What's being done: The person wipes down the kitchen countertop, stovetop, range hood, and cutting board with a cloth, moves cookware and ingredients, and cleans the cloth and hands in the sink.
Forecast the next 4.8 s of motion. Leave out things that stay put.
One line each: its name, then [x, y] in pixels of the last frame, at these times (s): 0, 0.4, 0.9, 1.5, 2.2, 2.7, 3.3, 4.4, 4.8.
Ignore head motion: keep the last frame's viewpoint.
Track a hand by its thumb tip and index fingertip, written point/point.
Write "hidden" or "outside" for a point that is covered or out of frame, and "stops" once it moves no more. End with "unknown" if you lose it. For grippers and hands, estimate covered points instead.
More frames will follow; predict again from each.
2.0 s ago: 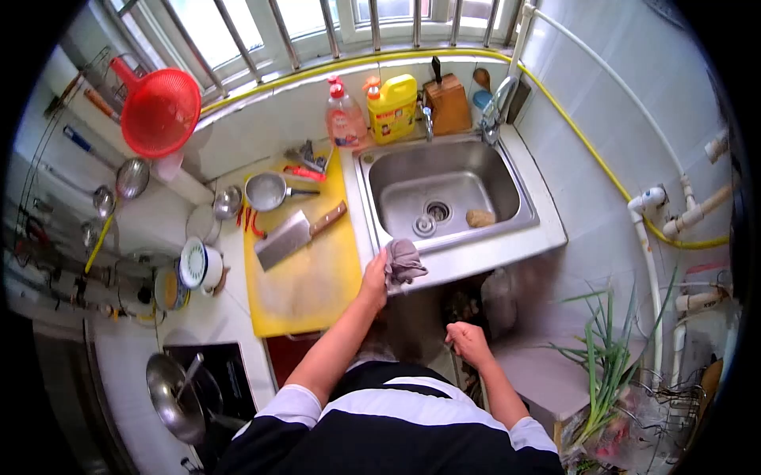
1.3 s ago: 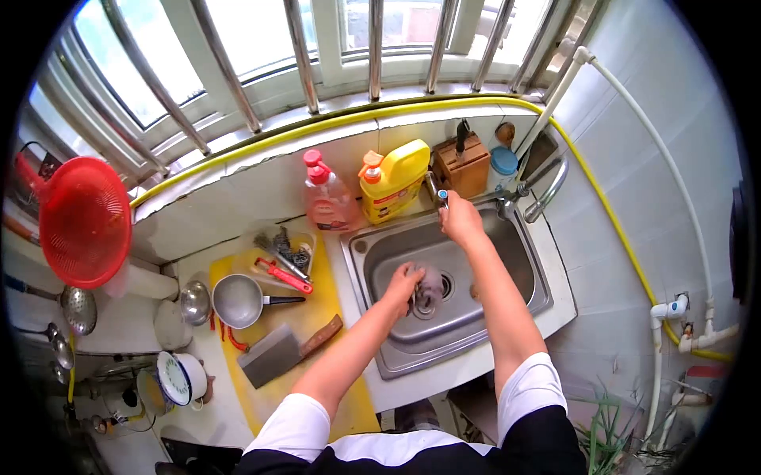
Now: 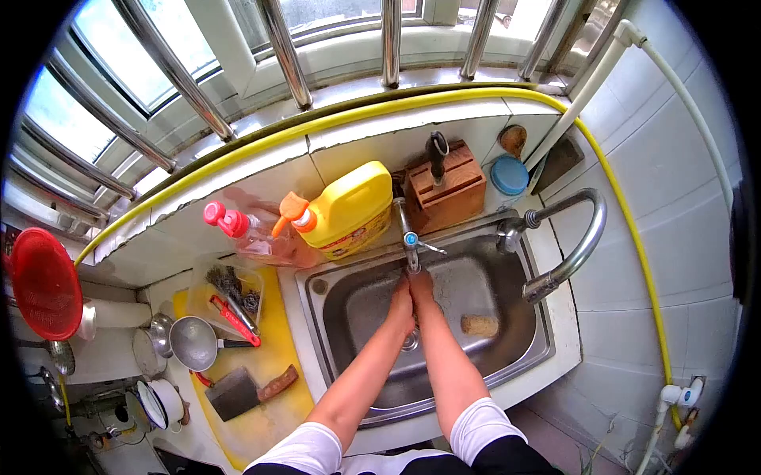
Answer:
grey-purple cleaning cloth: hidden hidden hidden [411, 301] hidden hidden [444, 379] [542, 217] [568, 326]
left hand: [402, 273]/[417, 275] [404, 274]/[413, 271] [405, 267]/[416, 268] [423, 291]/[418, 285] [429, 376]/[417, 373] [429, 373]/[425, 367] [444, 388]/[439, 353] [438, 420]/[437, 391] [436, 422]/[434, 393]
right hand: [402, 266]/[407, 267] [404, 267]/[404, 269] [417, 267]/[413, 274] [413, 274]/[418, 248] [445, 344]/[416, 340] [437, 363]/[406, 356] [464, 381]/[466, 373] [520, 233]/[526, 215] [546, 352]/[559, 336]

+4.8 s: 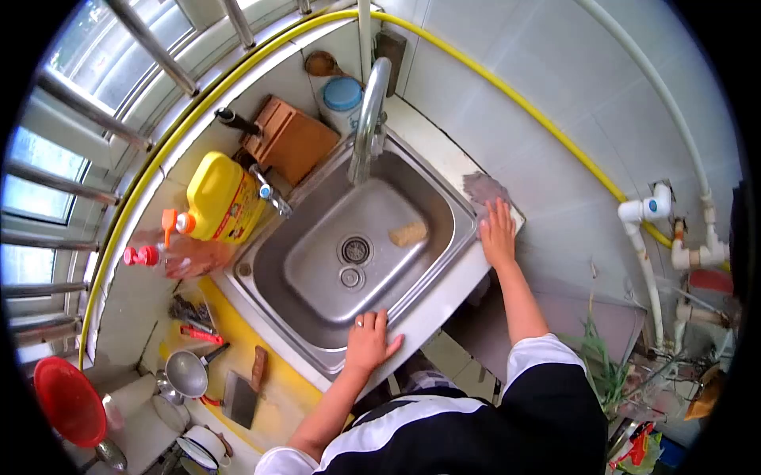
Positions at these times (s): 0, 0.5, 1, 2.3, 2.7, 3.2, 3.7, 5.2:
grey-purple cleaning cloth: [486, 192] [431, 291] [372, 350] outside outside outside outside outside
left hand: [401, 336]/[383, 310] [370, 352]/[365, 337] [395, 426]/[390, 419] outside outside outside outside outside
right hand: [477, 227]/[483, 206] [430, 319]/[431, 298] [384, 375]/[371, 358] outside outside outside outside outside

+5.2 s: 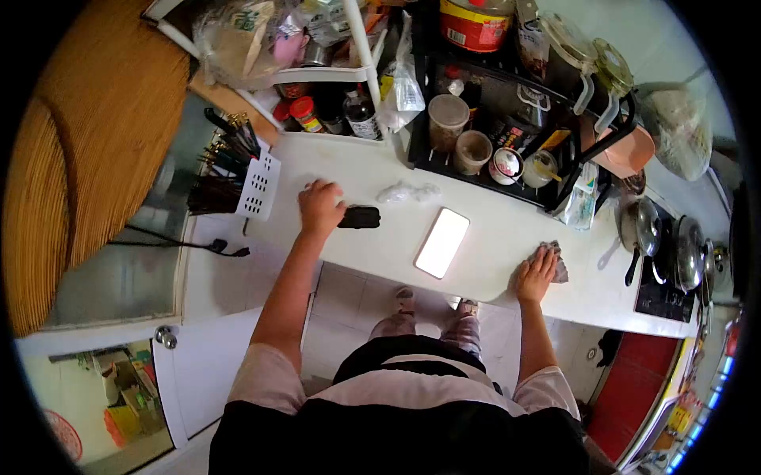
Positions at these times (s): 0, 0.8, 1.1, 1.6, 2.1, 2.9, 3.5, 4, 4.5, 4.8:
grey-purple cleaning cloth: [549, 262] [526, 279] [514, 253] [522, 231] [517, 231] [600, 234] [594, 255] [621, 207] [639, 210] [629, 238]
small lidded saucepan with black handle: [640, 227] [640, 227] [640, 227] [640, 227] [640, 227] [640, 227] [643, 228] [645, 259] [644, 279] [647, 264]
left hand: [339, 203]/[336, 193] [332, 170]/[328, 167] [406, 194]/[405, 181] [527, 267]/[530, 237] [535, 247]/[520, 225] [599, 268]/[605, 242] [592, 288]/[599, 261] [621, 229]/[625, 209] [635, 223]/[640, 212] [605, 291]/[610, 279]
right hand: [525, 264]/[541, 247] [506, 286]/[519, 269] [535, 264]/[533, 248] [562, 304]/[567, 289] [579, 320]/[585, 298] [604, 323]/[608, 312] [631, 260]/[624, 253] [639, 320]/[635, 309] [640, 346]/[636, 333] [648, 338]/[645, 325]

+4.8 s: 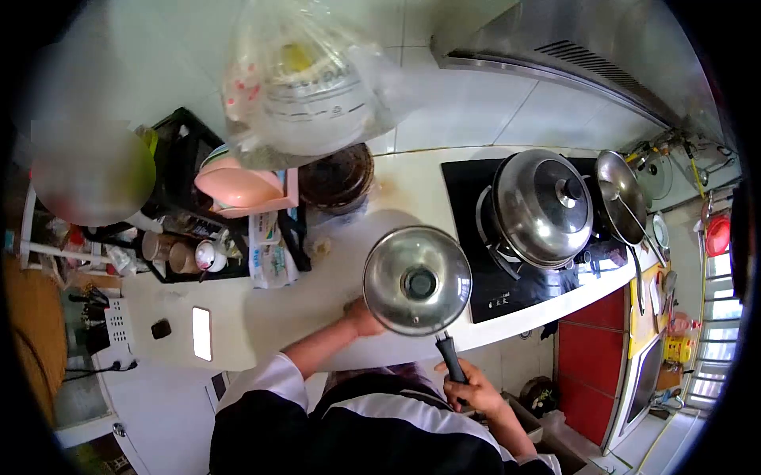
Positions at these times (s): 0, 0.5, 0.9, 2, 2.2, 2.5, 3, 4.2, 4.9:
grey-purple cleaning cloth: [414, 239] [382, 322] [420, 308] [460, 191] [483, 277] [414, 323] [345, 350] [555, 281] [587, 278]
small lidded saucepan with black handle: [417, 280] [392, 236] [389, 231] stops
left hand: [396, 321]/[403, 302] [391, 350]/[390, 328] [413, 349]/[414, 325] [471, 220]/[467, 197] [486, 303]/[493, 277] [406, 347]/[412, 327] [361, 367]/[351, 343] [561, 309]/[558, 278] [535, 302]/[541, 287]
right hand: [446, 387]/[437, 369] [397, 329]/[392, 315] [365, 322]/[366, 307] [463, 375]/[463, 362] [461, 374]/[459, 361] [431, 391]/[427, 380] [431, 399]/[427, 390] [564, 339]/[563, 330] [577, 299]/[587, 277]

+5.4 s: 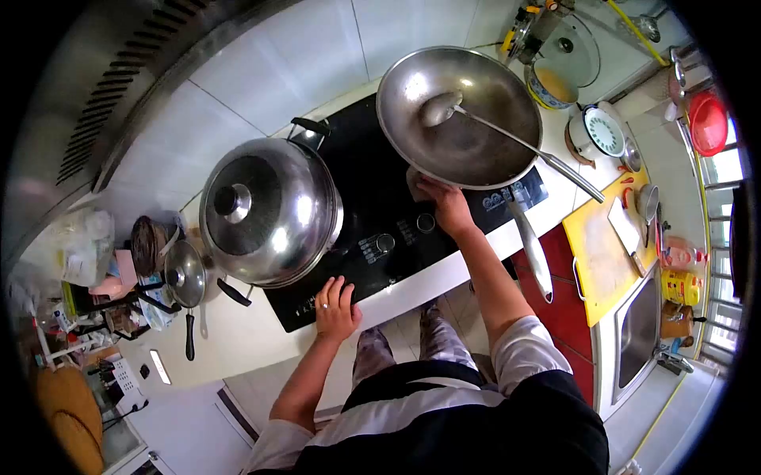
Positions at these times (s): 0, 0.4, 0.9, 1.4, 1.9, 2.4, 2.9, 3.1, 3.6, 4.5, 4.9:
grey-purple cleaning cloth: [420, 184] [423, 246] [468, 205] [549, 148] [479, 204] [457, 213] [510, 270] [510, 270] [510, 270] [542, 246] [526, 236]
steel wok with ladle: [459, 118] [459, 118] [459, 118] [459, 118] [459, 118] [459, 118] [463, 115] [459, 114] [505, 147] [618, 225] [613, 220]
left hand: [354, 305]/[351, 284] [353, 305]/[350, 285] [352, 305]/[350, 285] [351, 305]/[351, 284] [351, 305]/[350, 284] [352, 305]/[351, 285] [355, 304]/[350, 284] [357, 305]/[352, 283] [353, 305]/[352, 283] [460, 275]/[459, 249] [455, 255]/[451, 234]
right hand: [438, 201]/[421, 184] [424, 279]/[415, 254] [466, 235]/[458, 215] [539, 177]/[549, 157] [481, 234]/[482, 208] [440, 268]/[436, 245] [524, 245]/[516, 228] [503, 229]/[494, 222] [532, 289]/[530, 279] [611, 314]/[610, 308] [612, 308]/[611, 302]

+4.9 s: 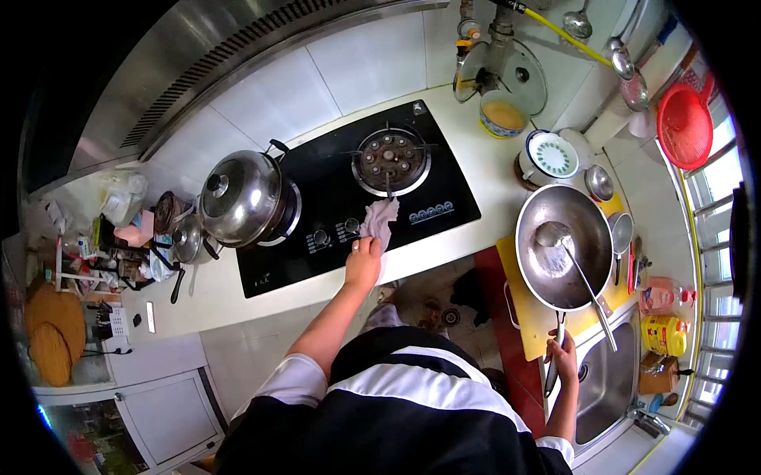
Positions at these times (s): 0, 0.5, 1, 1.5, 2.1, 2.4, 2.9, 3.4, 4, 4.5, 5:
grey-purple cleaning cloth: [378, 222] [347, 211] [329, 162] [378, 186] [401, 195] [356, 164] [379, 186] [324, 127] [390, 97] [437, 98] [486, 168]
left hand: [379, 259]/[374, 239] [338, 206]/[345, 208] [357, 185]/[350, 172] [396, 217]/[398, 211] [422, 237]/[427, 232] [366, 198]/[359, 187] [389, 221]/[393, 214] [323, 148]/[316, 137] [377, 126]/[383, 115] [423, 125]/[432, 120] [476, 195]/[475, 193]
right hand: [549, 340]/[550, 334] [549, 341]/[553, 332] [553, 349]/[557, 339] [477, 311]/[476, 304] [448, 269]/[448, 261] [443, 269]/[442, 262] [428, 246]/[426, 241] [461, 204]/[464, 194] [461, 207]/[464, 194] [461, 207]/[466, 193] [481, 213]/[492, 205]

